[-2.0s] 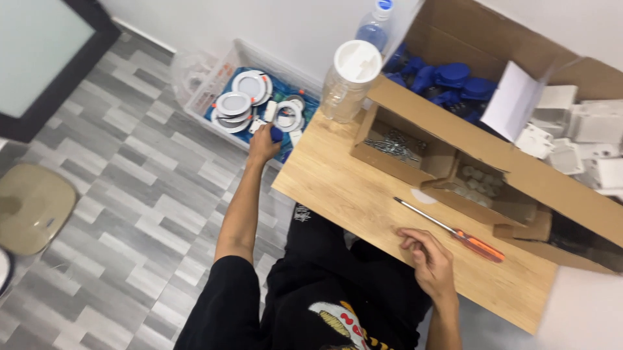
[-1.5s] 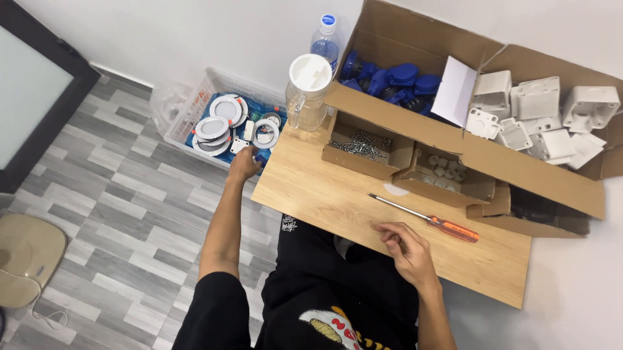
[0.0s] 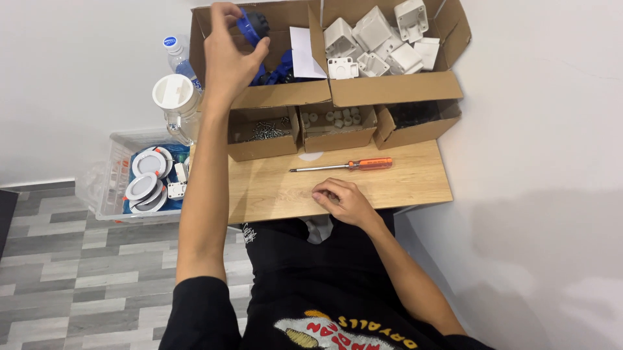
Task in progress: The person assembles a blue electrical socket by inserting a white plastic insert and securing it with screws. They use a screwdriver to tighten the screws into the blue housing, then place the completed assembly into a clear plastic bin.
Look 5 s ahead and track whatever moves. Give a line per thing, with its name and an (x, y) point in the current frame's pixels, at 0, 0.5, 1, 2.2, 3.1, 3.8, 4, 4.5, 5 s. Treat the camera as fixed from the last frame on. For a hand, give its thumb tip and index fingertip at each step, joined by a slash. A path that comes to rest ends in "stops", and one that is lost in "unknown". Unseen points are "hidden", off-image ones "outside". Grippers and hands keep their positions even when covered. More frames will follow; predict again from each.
blue socket cover with black core: (252, 26) (285, 157) (320, 191) (321, 182) (322, 182) (320, 168) (322, 170) stops
black rubber gasket: hidden hidden hidden (414, 111) (381, 143) (325, 172) stops
left hand: (263, 40)/(240, 21) (309, 168)/(298, 143) (326, 208)/(325, 175) (330, 197)/(318, 169) (331, 197)/(319, 170) (317, 177)/(319, 177) (315, 176)/(318, 176) (314, 179)/(317, 179) (314, 182)/(318, 182)
right hand: (314, 196)/(313, 195) (386, 143)/(383, 137) (411, 115)/(418, 113) (418, 112)/(414, 107) (385, 145)/(397, 131) (335, 180)/(335, 175) stops

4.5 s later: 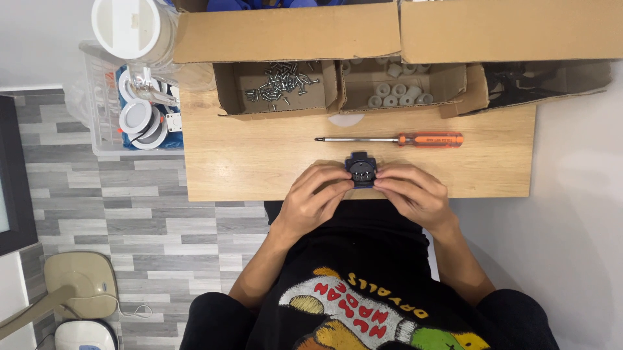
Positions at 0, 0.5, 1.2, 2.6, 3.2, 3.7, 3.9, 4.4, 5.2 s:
blue socket cover with black core: (361, 170) (360, 169) (361, 169) (361, 175) (360, 177) (352, 177) (350, 178) (349, 182) (310, 179)
black rubber gasket: (362, 173) (360, 172) (361, 172) (361, 178) (361, 179) (353, 180) (352, 181) (350, 184) (315, 180)
white plastic socket housing: hidden hidden hidden hidden hidden hidden hidden outside (416, 144)
left hand: (349, 181)/(354, 185) (348, 181)/(353, 184) (352, 180)/(356, 180) (363, 192)/(347, 172) (361, 191)/(346, 175) (357, 190)/(337, 167) (356, 192)/(342, 166) (358, 195)/(336, 177) (325, 199)/(298, 156)
right hand: (377, 182)/(375, 182) (376, 179)/(375, 179) (372, 179)/(372, 179) (375, 189)/(375, 190) (376, 191)/(375, 193) (430, 151)/(436, 146) (544, 12)/outside outside (408, 178)/(437, 117)

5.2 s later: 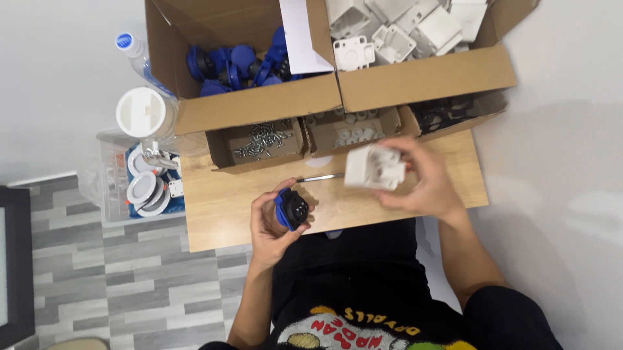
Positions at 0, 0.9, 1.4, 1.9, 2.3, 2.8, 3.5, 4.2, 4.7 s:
blue socket cover with black core: (291, 209) (336, 206) (338, 206) (337, 205) (338, 206) (336, 205) (337, 206) (338, 207) (331, 205)
white plastic socket housing: (374, 168) (349, 202) (349, 202) (345, 202) (335, 202) stops
small white cable grommet: hidden hidden hidden hidden hidden hidden hidden (365, 172) (369, 193)
left hand: (307, 225)/(278, 190) (346, 218)/(338, 187) (347, 219)/(339, 188) (348, 215)/(338, 190) (348, 210)/(337, 190) (348, 214)/(341, 196) (346, 217)/(339, 197) (342, 218)/(340, 195) (343, 214)/(330, 190)
right hand: (372, 196)/(382, 144) (339, 221)/(333, 181) (338, 220)/(332, 181) (338, 220)/(332, 181) (336, 219)/(334, 186) (355, 223)/(339, 178) (303, 132)/(333, 130) (361, 176)/(361, 164) (364, 202)/(365, 187)

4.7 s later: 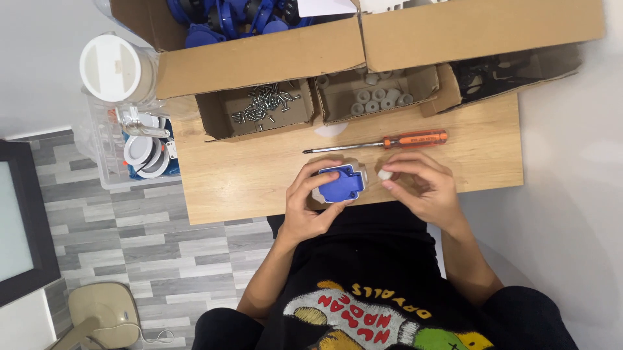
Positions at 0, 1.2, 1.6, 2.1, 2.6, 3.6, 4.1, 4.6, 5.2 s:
blue socket cover with black core: (340, 185) (345, 198) (348, 202) (353, 199) (349, 194) (343, 191) stops
white plastic socket housing: (344, 181) (348, 178) (348, 178) (354, 183) (347, 195) (340, 190) stops
small white cable grommet: (385, 174) (369, 180) (365, 178) hidden hidden hidden hidden hidden hidden
orange-handled screwdriver: (379, 144) (379, 144) (379, 144) (379, 144) (380, 149) (390, 165) (413, 169) (359, 120) (306, 103)
left hand: (353, 198)/(339, 171) (353, 204)/(349, 191) (352, 205)/(352, 203) (360, 213)/(357, 199) (360, 217)/(348, 193) outside (394, 305)/(410, 297) (367, 281)/(386, 275) (370, 282)/(388, 279)
right hand: (378, 184)/(381, 167) (371, 189)/(368, 181) (372, 175)/(366, 174) (378, 178)/(377, 176) (404, 161)/(411, 140) (416, 184)/(428, 174) (466, 188)/(491, 174) (392, 146)/(410, 122) (314, 119)/(317, 102)

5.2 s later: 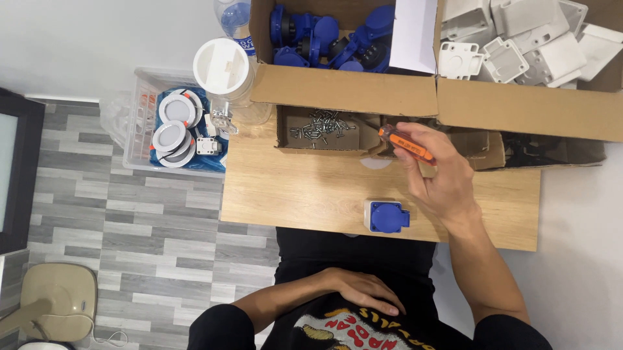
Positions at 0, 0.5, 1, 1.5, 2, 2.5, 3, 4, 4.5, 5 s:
blue socket cover with black core: (388, 217) (388, 217) (388, 217) (388, 217) (388, 217) (388, 217) (391, 223) (400, 228) stops
white plastic socket housing: (382, 215) (382, 215) (382, 215) (382, 215) (382, 215) (382, 215) (384, 225) (391, 230) stops
orange-handled screwdriver: (391, 135) (402, 139) (476, 180) (498, 217) (483, 221) (485, 223) (528, 254) (503, 248) (498, 250) (495, 244)
small metal screw: hidden hidden (372, 143) (375, 187) (371, 203) (378, 207) (430, 251) (456, 232) (450, 232) (459, 233)
left hand: (394, 312)/(405, 315) (406, 324)/(397, 323) (396, 326)/(417, 307) (378, 206)/(371, 185) (371, 204)/(373, 198) (373, 205)/(375, 199) (397, 242)/(414, 222) (416, 256)/(418, 220) stops
right hand: (400, 150)/(414, 137) (421, 157)/(440, 144) (531, 207)/(571, 202) (575, 240)/(598, 230) (554, 239)/(581, 227) (541, 238)/(588, 224) (591, 271)/outside (512, 273)/(581, 249) (467, 282)/(538, 236) (487, 260)/(558, 250)

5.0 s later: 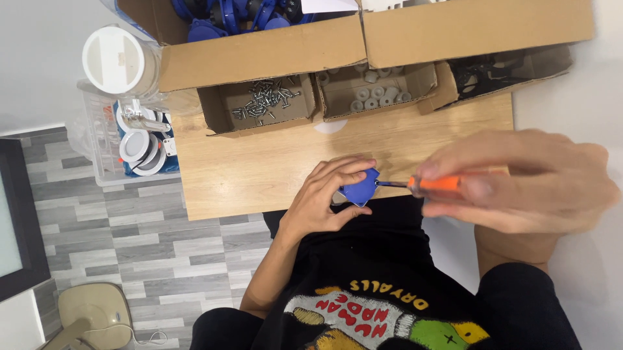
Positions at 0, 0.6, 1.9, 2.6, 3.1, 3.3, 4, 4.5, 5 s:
orange-handled screwdriver: (430, 185) (427, 190) (444, 210) (419, 197) (442, 207) (427, 197) (445, 207) (421, 194) (423, 202)
small metal screw: (376, 183) (383, 183) hidden (389, 187) (393, 179) (396, 179) (396, 180) (395, 180) hidden
right hand: (420, 205)/(463, 181) (383, 227)/(436, 161) (459, 212)/(436, 196) (362, 209)/(411, 169) (489, 198)/(439, 195) (430, 212)/(432, 193) (420, 209)/(414, 187) (401, 208)/(416, 180) (368, 221)/(406, 181)

